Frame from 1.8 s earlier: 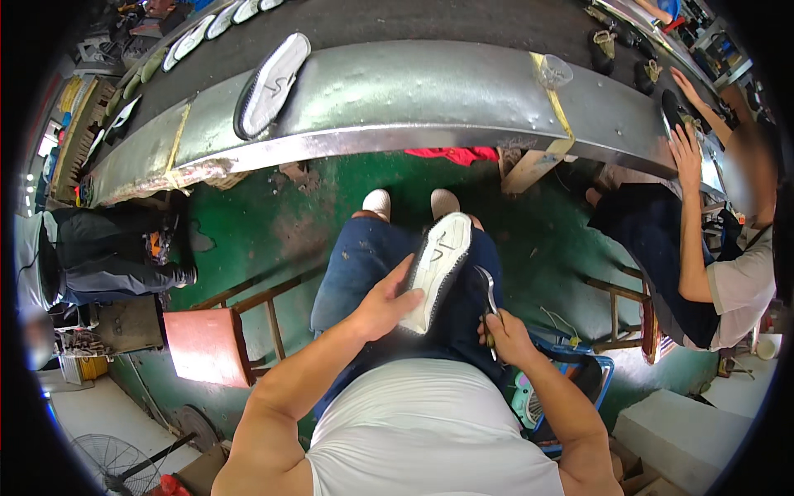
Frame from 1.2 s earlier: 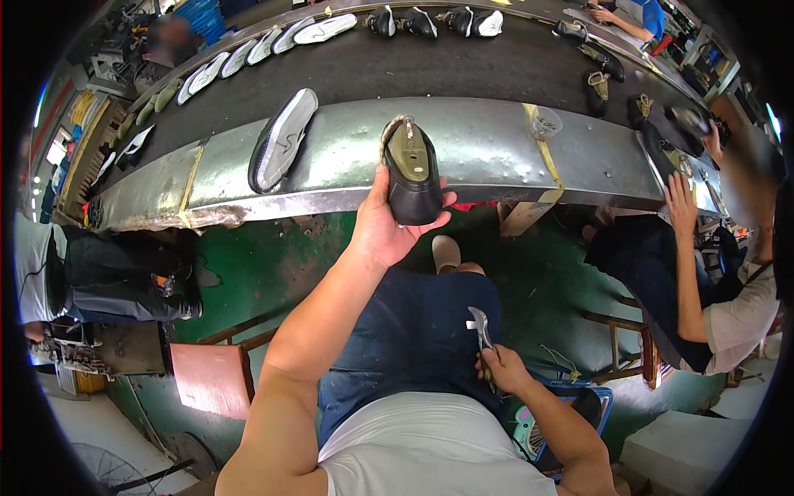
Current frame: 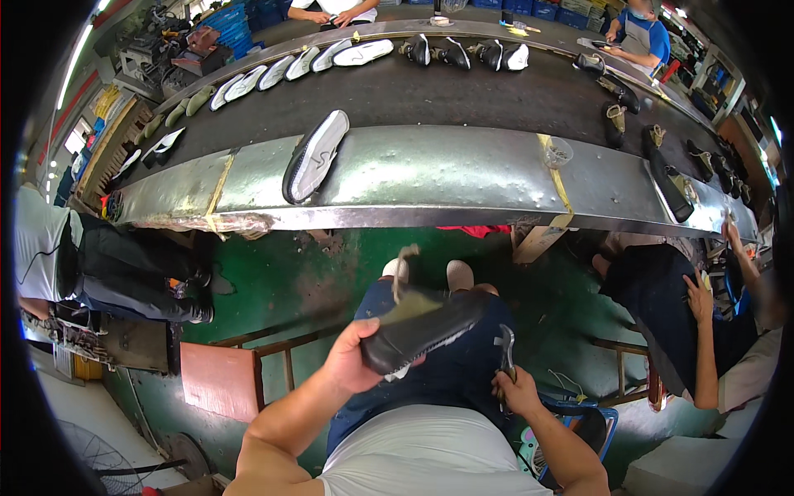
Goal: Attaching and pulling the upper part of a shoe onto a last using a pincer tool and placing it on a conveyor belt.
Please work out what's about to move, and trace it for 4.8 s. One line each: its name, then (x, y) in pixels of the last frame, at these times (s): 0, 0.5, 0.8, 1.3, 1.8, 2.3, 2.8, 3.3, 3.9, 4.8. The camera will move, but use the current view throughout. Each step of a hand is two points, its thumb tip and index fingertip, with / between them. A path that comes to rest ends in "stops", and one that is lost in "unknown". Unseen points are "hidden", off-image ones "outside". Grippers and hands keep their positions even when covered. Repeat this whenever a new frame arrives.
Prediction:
black shoe on a last with white bottom: (419, 332) (411, 333) (419, 322) (421, 315) (426, 310) (430, 314) (427, 327) (427, 331) (423, 329) (429, 219)
metal lasting pincers: (506, 357) (493, 356) (441, 342) (427, 333) (427, 328) (424, 326) (411, 341) (403, 347) (417, 325) (506, 338)
left hand: (373, 319)/(414, 308) (365, 294)/(382, 307) (375, 281)/(388, 292) (375, 270)/(389, 284) (402, 300)/(401, 281) (405, 298)/(408, 282) (407, 300)/(407, 298) (408, 307)/(403, 301) (402, 324)/(401, 305) (395, 201)/(454, 210)
right hand: (497, 375)/(497, 382) (489, 376)/(486, 370) (443, 368)/(437, 367) (426, 353)/(417, 353) (425, 345)/(427, 352) (423, 343)/(428, 350) (426, 364)/(434, 361) (426, 376)/(433, 368) (435, 347)/(440, 345) (514, 339)/(498, 349)

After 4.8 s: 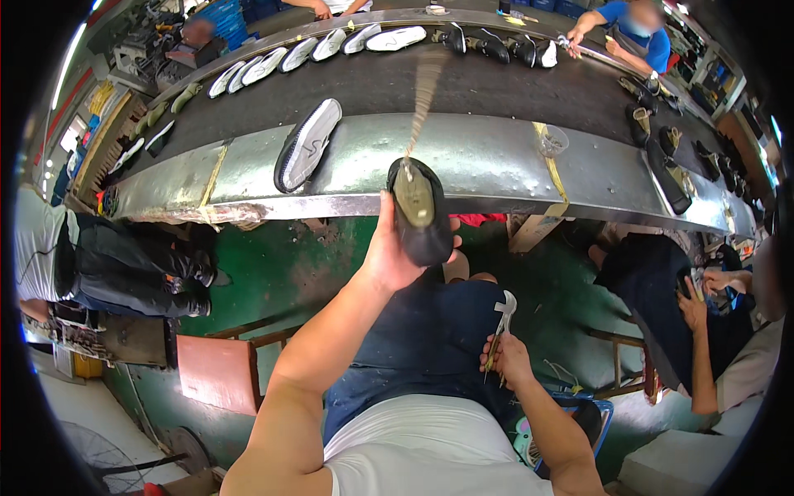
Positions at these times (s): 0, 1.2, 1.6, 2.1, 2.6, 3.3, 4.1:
black shoe on a last with white bottom: (418, 211) (424, 225) (409, 211) (420, 189) (490, 78) (489, 75) (487, 71)
metal lasting pincers: (500, 329) (473, 369) stops
black shoe on a last with white bottom: (308, 145) (308, 145) (308, 145) (308, 145) (335, 142) (437, 129) (437, 129)
black shoe on a last with white bottom: (396, 38) (396, 38) (396, 38) (396, 38) (396, 38) (396, 38) (413, 37)
black shoe on a last with white bottom: (362, 38) (362, 38) (362, 38) (362, 38) (362, 38) (362, 38) (392, 31)
left hand: (383, 193)/(443, 201) (417, 182)/(450, 190) (410, 145)/(441, 183) (423, 185)/(444, 185) (323, 163)/(309, 150) (400, 77)/(387, 62) (389, 61)/(371, 65)
right hand: (507, 331)/(491, 340) (429, 273)/(447, 207) (406, 260)/(441, 202) (432, 243)/(454, 194) (487, 101)/(505, 83) (485, 120)/(505, 103) (478, 117)/(500, 104)

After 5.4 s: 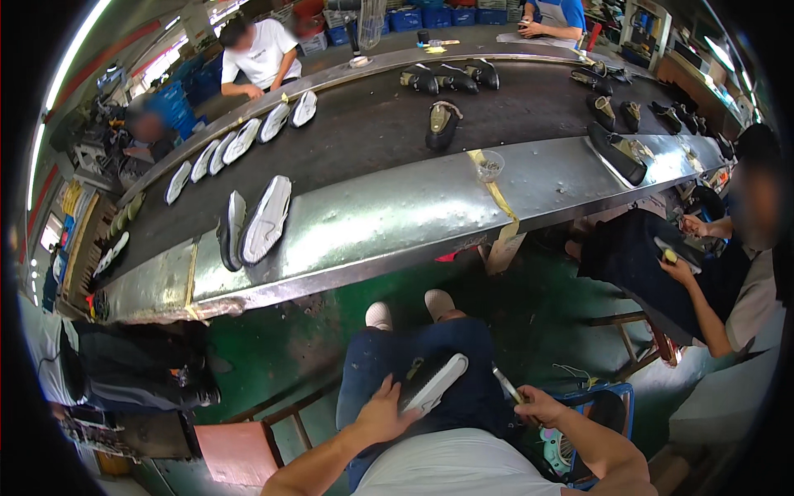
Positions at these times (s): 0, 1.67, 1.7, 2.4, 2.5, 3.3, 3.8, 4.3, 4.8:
metal lasting pincers: (510, 388) (433, 364) (432, 364) (447, 330) (459, 322) (446, 355) (463, 368) (497, 343) (484, 307)
black shoe on a last with white bottom: (428, 386) (392, 381) (392, 381) (394, 381) (404, 378) (419, 397) (431, 389) (440, 385) (436, 369)
left hand: (417, 414)/(397, 381) (377, 372)/(379, 333) (379, 369)/(380, 332) (389, 368)/(378, 335) (409, 395)/(385, 350) (425, 415)/(397, 368) (408, 380)/(407, 355) (354, 339)/(371, 343) (417, 359)/(422, 357)
right hand: (512, 413)/(513, 397) (429, 391)/(426, 385) (429, 392)/(426, 386) (429, 366)/(425, 354) (431, 364)/(427, 346) (424, 380)/(420, 363) (441, 407)/(436, 365) (460, 399)/(462, 356) (446, 350)/(449, 334)

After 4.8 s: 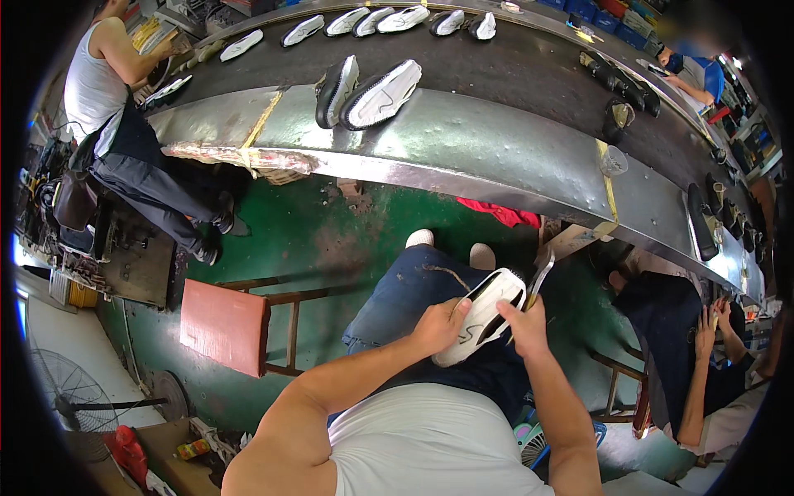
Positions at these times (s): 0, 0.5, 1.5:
metal lasting pincers: (537, 283) (520, 340) (499, 333)
left hand: (470, 299)/(469, 299) (464, 346)/(464, 311) (466, 318)/(470, 300)
right hand: (499, 303)/(507, 290) (514, 366)/(514, 359) (507, 357)/(512, 342)

